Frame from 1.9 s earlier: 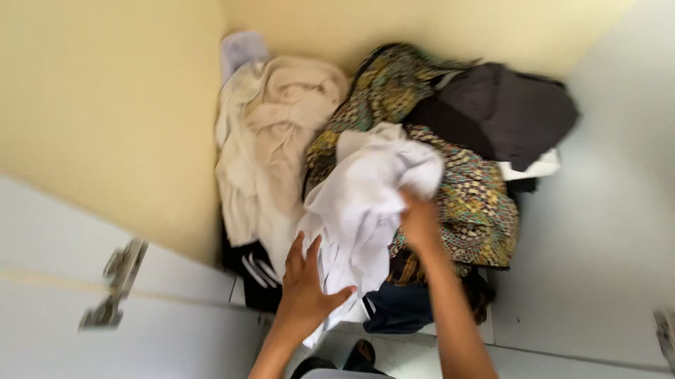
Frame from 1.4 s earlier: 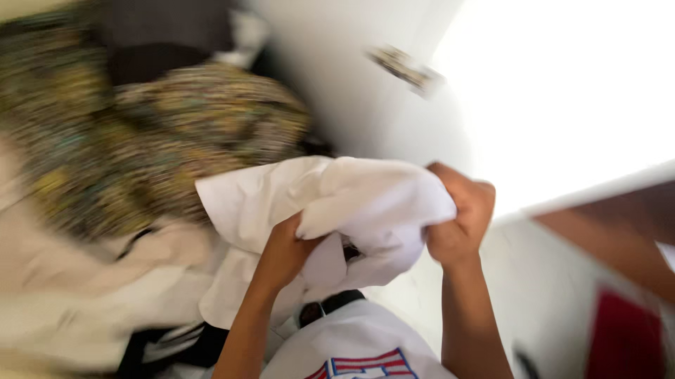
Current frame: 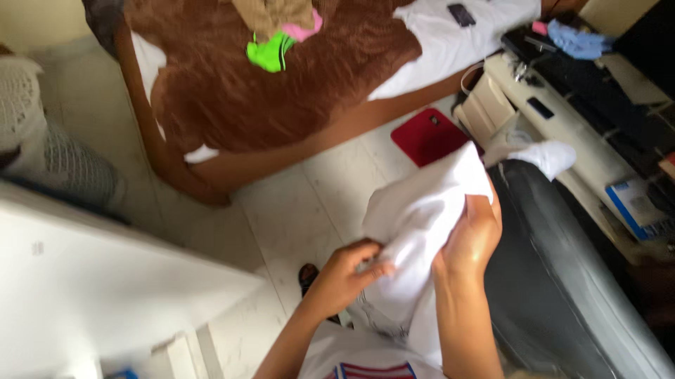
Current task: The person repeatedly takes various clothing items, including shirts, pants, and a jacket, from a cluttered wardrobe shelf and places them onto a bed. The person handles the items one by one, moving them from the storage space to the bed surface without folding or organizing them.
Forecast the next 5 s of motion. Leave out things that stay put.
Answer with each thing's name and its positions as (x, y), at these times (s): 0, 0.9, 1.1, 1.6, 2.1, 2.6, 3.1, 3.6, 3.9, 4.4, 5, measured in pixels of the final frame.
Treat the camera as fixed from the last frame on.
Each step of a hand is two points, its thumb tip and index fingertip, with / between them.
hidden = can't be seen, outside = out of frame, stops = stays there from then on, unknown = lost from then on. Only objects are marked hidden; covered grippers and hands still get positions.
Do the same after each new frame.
white T-shirt with animal drawing: (422, 232) (310, 127) (363, 100) (412, 47) (408, 11) (339, 2) (324, 40) stops
left hand: (390, 266)/(390, 259) (325, 42)/(329, 48) (352, 14)/(352, 27) (373, 28)/(364, 33) outside outside (344, 30)/(322, 31) (349, 48)/(327, 56) (437, 132)/(426, 150) (654, 328)/(654, 364) outside
right hand: (470, 188)/(465, 160) (338, 122)/(353, 72) (408, 63)/(411, 33) outside outside outside (336, 19)/(322, 9) (340, 26)/(319, 21) (424, 95)/(407, 104) (574, 271)/(579, 319) outside

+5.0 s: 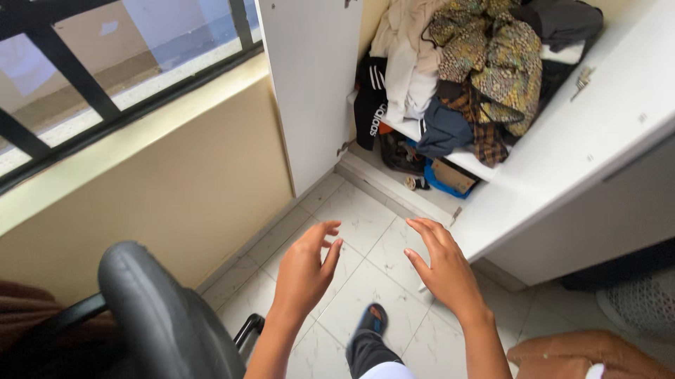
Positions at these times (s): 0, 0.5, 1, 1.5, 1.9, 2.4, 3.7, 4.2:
multicolored mosaic-pattern jacket: (490, 58) (490, 58) (490, 58) (490, 58) (490, 58) (496, 60) (500, 150) (472, 239)
left hand: (340, 241)/(337, 225) (368, 90)/(366, 83) (391, 26)/(392, 24) (424, 5)/(427, 1) (444, 3)/(444, 2) (446, 14)/(447, 11) (565, 97)/(568, 103) (570, 223)/(572, 228)
right hand: (406, 252)/(409, 219) (432, 99)/(436, 85) (442, 49)/(451, 37) (464, 45)/(474, 35) (472, 33)/(497, 32) (491, 58)/(496, 53) (493, 225)/(516, 235) (464, 329)/outside

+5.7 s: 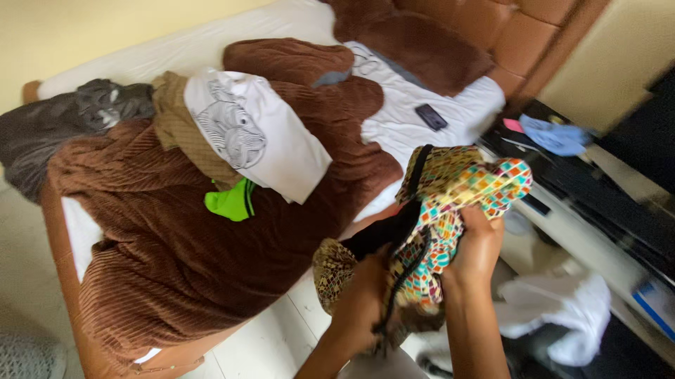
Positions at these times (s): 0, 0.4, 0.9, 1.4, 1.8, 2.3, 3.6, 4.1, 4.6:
multicolored mosaic-pattern jacket: (427, 232) (419, 197) (394, 108) (307, 183) (292, 179) (292, 179) (292, 179) hidden hidden
left hand: (373, 293)/(367, 262) (349, 203)/(353, 183) (326, 100)/(331, 69) (275, 143)/(257, 140) (231, 190)/(226, 187) outside/(155, 377) outside unknown
right hand: (466, 199)/(469, 181) (481, 156)/(511, 120) (338, 231)/(418, 167) (286, 131)/(279, 100) (244, 198)/(228, 182) (167, 373)/outside outside unknown

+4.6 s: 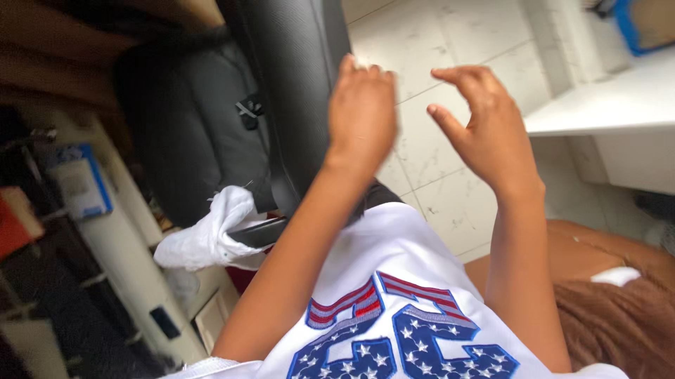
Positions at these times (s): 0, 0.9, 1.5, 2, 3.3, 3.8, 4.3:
left hand: (381, 92)/(385, 83) outside outside outside outside outside outside
right hand: (427, 110)/(433, 76) outside outside outside outside outside outside

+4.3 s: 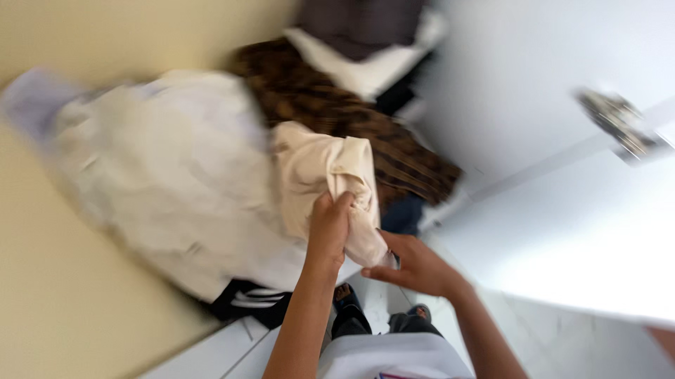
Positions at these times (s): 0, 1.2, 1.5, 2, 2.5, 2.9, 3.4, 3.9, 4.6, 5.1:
beige buttoned shirt: (329, 184) outside outside outside outside outside outside outside outside outside
left hand: (351, 195)/(360, 192) outside outside outside outside outside unknown
right hand: (365, 273)/(366, 241) outside outside outside unknown

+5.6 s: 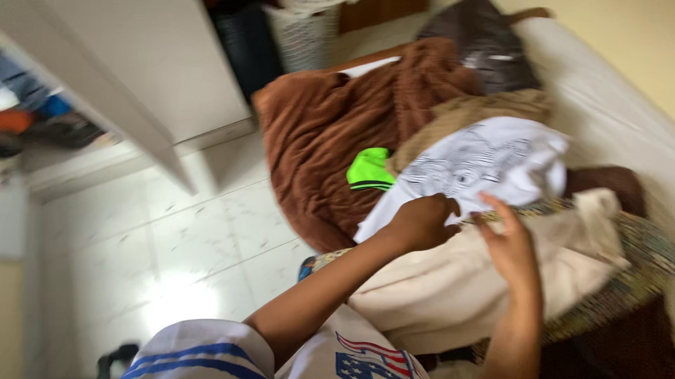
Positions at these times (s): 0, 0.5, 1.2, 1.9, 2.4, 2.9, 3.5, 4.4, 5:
left hand: (457, 231)/(455, 213) (247, 204)/(243, 191) outside/(3, 273) outside outside outside outside outside outside
right hand: (473, 218)/(482, 196) (253, 203)/(245, 176) (15, 299)/(0, 271) outside outside outside outside outside outside

